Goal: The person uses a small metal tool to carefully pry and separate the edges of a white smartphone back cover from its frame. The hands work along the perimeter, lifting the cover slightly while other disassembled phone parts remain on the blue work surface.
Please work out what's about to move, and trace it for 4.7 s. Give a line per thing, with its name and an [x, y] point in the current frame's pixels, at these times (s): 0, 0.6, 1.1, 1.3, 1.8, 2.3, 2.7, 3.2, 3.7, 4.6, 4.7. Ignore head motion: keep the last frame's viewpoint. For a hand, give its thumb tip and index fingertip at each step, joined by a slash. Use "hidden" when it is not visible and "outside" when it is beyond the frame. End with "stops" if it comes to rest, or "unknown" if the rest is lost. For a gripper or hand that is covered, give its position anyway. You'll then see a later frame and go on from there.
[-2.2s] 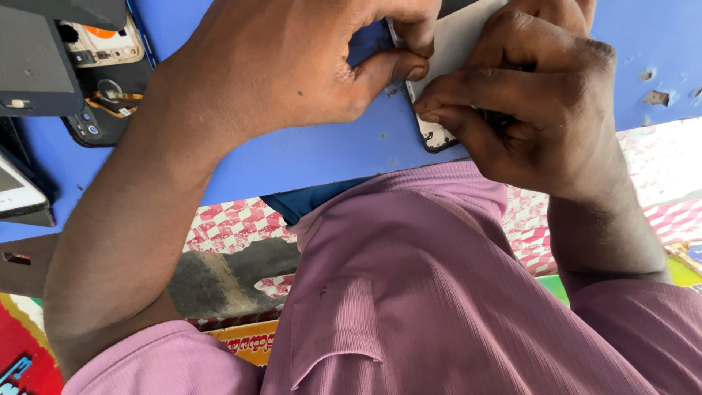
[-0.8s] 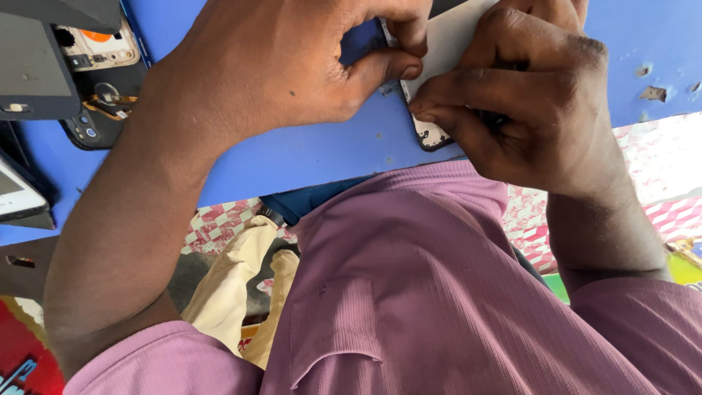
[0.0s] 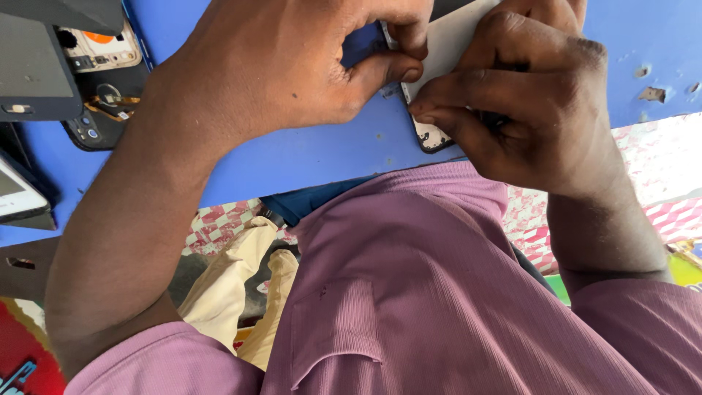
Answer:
white smartphone frame with black rim: [449, 34] [448, 32] [444, 30] [443, 31] [452, 26] [457, 17] [461, 22] stops
left hand: [402, 70]/[397, 44] [406, 70]/[397, 42] [397, 69]/[394, 42] [394, 67]/[389, 41] [397, 68]/[376, 50] [408, 101]/[387, 49] [412, 105]/[385, 50] [416, 102]/[388, 45] [418, 100]/[392, 43] stops
right hand: [424, 120]/[428, 105] [427, 116]/[430, 103] [418, 124]/[422, 113] [432, 116]/[440, 101] [483, 86]/[509, 69] [452, 104]/[448, 106] [443, 108]/[446, 111] [445, 111]/[447, 111] [451, 102]/[442, 110] [453, 99]/[444, 99] [458, 101]/[435, 99]

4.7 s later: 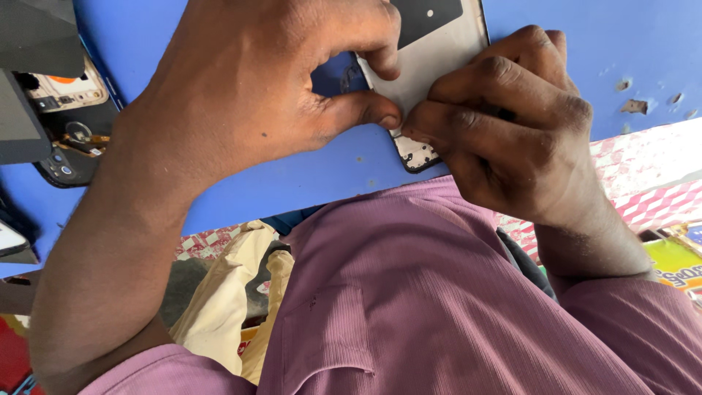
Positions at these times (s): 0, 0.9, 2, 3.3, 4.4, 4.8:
right hand: [430, 124]/[406, 125] [423, 125]/[406, 136] [421, 134]/[409, 139] [431, 131]/[412, 136] [414, 148]/[412, 141] [407, 143]/[409, 132]

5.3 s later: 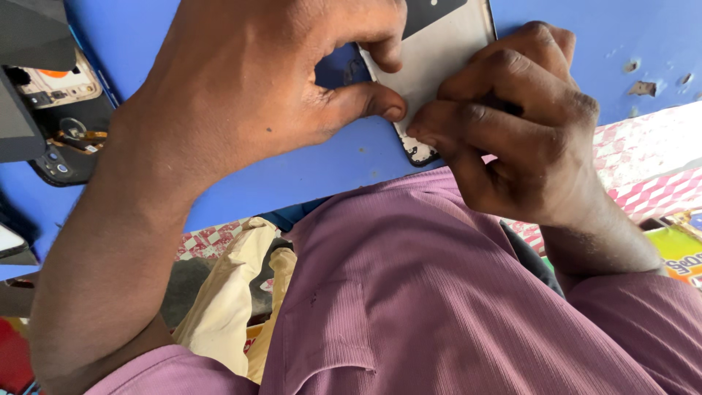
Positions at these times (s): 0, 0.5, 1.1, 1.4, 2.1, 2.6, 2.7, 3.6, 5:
right hand: [416, 132]/[415, 126] [423, 146]/[415, 141] [412, 136]/[414, 129] [428, 140]/[421, 141] [430, 135]/[417, 132] [424, 134]/[420, 133] stops

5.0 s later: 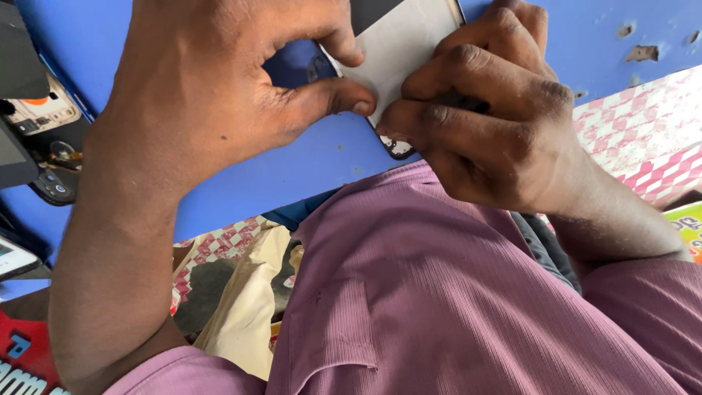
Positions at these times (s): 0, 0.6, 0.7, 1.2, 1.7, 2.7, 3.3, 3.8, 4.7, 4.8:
white smartphone frame with black rim: [399, 35] [397, 37] [396, 37] [395, 37] [396, 33] [414, 9] [401, 7] [356, 44] stops
left hand: [353, 110]/[328, 57] [350, 116]/[326, 58] [348, 115]/[326, 61] [352, 112]/[327, 58] [350, 114]/[324, 58] [336, 89]/[306, 54] [346, 100]/[296, 54] [303, 138]/[308, 109] [333, 142]/[331, 138] [335, 130]/[323, 133]
right hand: [399, 128]/[392, 129] [412, 136]/[392, 140] [411, 134]/[395, 134] [412, 136]/[390, 138] [415, 115]/[393, 118] [375, 122]/[371, 111] [401, 147]/[393, 148] outside [420, 5]/outside [416, 9]/outside

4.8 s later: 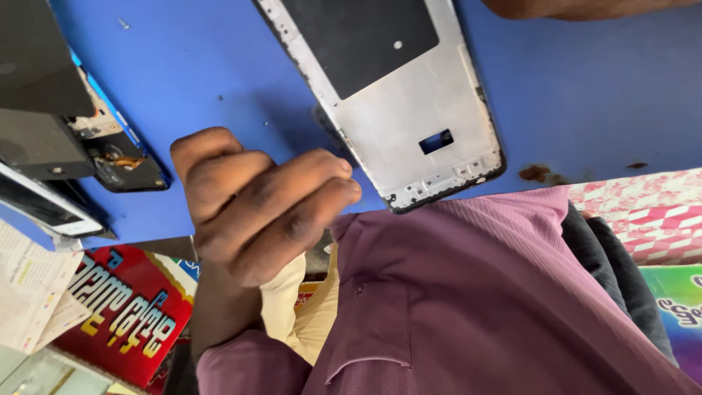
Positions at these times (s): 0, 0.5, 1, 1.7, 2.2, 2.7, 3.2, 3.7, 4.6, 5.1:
white smartphone frame with black rim: [397, 90] [397, 90] [418, 81] [410, 72] [401, 68] stops
small thin metal tool: hidden hidden [387, 111] [366, 117] [361, 109] [357, 137] [361, 111] [364, 108] [367, 132] [365, 133]
left hand: [360, 178]/[348, 179] [462, 219]/[378, 164] [400, 192]/[352, 148] [394, 192]/[351, 148] [394, 189]/[349, 147] [390, 186]/[347, 150] [393, 186]/[350, 148] [395, 187]/[354, 144] [400, 181]/[355, 140] [398, 182]/[353, 148]
right hand: [465, 100]/[436, 70] [472, 101]/[422, 82] [452, 141]/[408, 122] [393, 129]/[382, 122] [382, 120]/[373, 109] [382, 134]/[378, 125] [377, 124]/[376, 113] [388, 115]/[393, 111] [407, 135]/[385, 134] [406, 132]/[382, 135]

